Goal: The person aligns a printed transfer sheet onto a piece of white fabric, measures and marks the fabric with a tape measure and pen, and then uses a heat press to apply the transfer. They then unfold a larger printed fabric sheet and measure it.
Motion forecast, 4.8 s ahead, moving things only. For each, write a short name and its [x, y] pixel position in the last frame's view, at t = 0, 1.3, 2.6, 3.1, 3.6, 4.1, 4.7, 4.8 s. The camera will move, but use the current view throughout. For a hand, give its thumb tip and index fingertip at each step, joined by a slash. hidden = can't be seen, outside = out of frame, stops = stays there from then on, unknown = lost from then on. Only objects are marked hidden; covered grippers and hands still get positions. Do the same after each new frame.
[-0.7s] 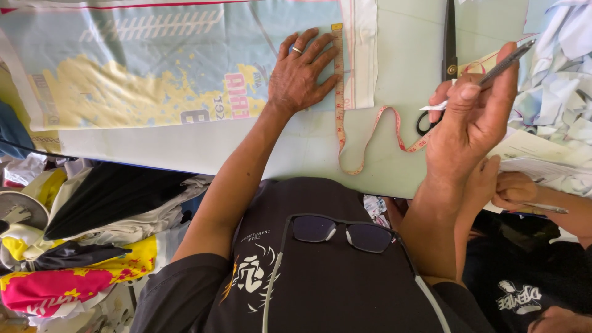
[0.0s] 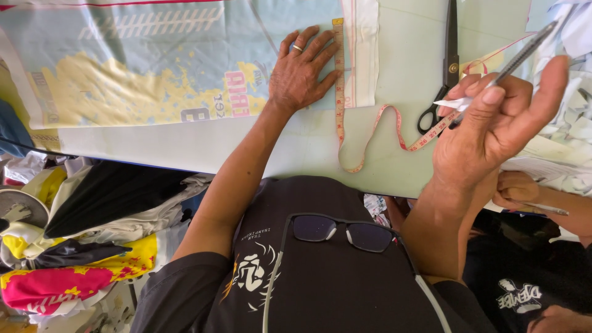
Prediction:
ballpoint pen: [507, 70] [369, 34] [357, 166] [391, 138] [388, 89] [379, 86] [376, 86] [376, 92]
pink tape measure: [368, 139] [365, 145] [377, 123] [365, 181] [376, 160] stops
left hand: [339, 69]/[335, 44] [339, 68]/[334, 42] [333, 88]/[340, 82] [323, 94]/[341, 88] stops
right hand: [496, 90]/[562, 66] [351, 24]/[348, 25] [353, 156]/[347, 148] [376, 118]/[374, 110] [375, 79]/[367, 71] [364, 76]/[358, 73] [360, 77]/[355, 75] [366, 78]/[360, 76]

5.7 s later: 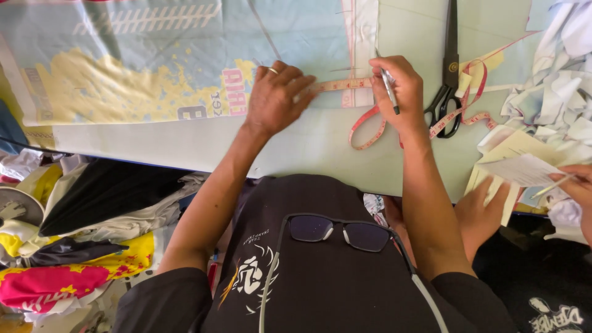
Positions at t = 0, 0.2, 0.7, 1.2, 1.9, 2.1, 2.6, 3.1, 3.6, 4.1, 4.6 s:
ballpoint pen: [388, 85] [380, 79] [374, 78] [372, 79] [323, 126] [318, 126] [356, 125] [355, 126] [317, 134] [335, 127] [387, 94]
pink tape measure: [361, 120] [351, 117] [349, 115] [350, 116] [357, 102] [352, 102] [351, 99] [351, 99] [351, 99] [351, 99] [383, 111]
left hand: [313, 91]/[313, 79] [292, 79]/[285, 68] [294, 86]/[285, 68] [294, 89]/[285, 69] [294, 90]/[286, 68] [294, 90]/[286, 68] [287, 113]/[285, 109] [284, 112]/[284, 116] [285, 116]/[286, 117] [286, 114]/[285, 115] [262, 84]/[264, 78]
right hand: [377, 77]/[372, 65] [371, 72]/[364, 61] [367, 69]/[358, 60] [364, 69]/[356, 60] [306, 117]/[303, 111] [303, 119]/[301, 113] [349, 111]/[343, 107] [352, 111]/[344, 107] [299, 122]/[299, 118] [314, 115]/[314, 112] [379, 86]/[377, 68]

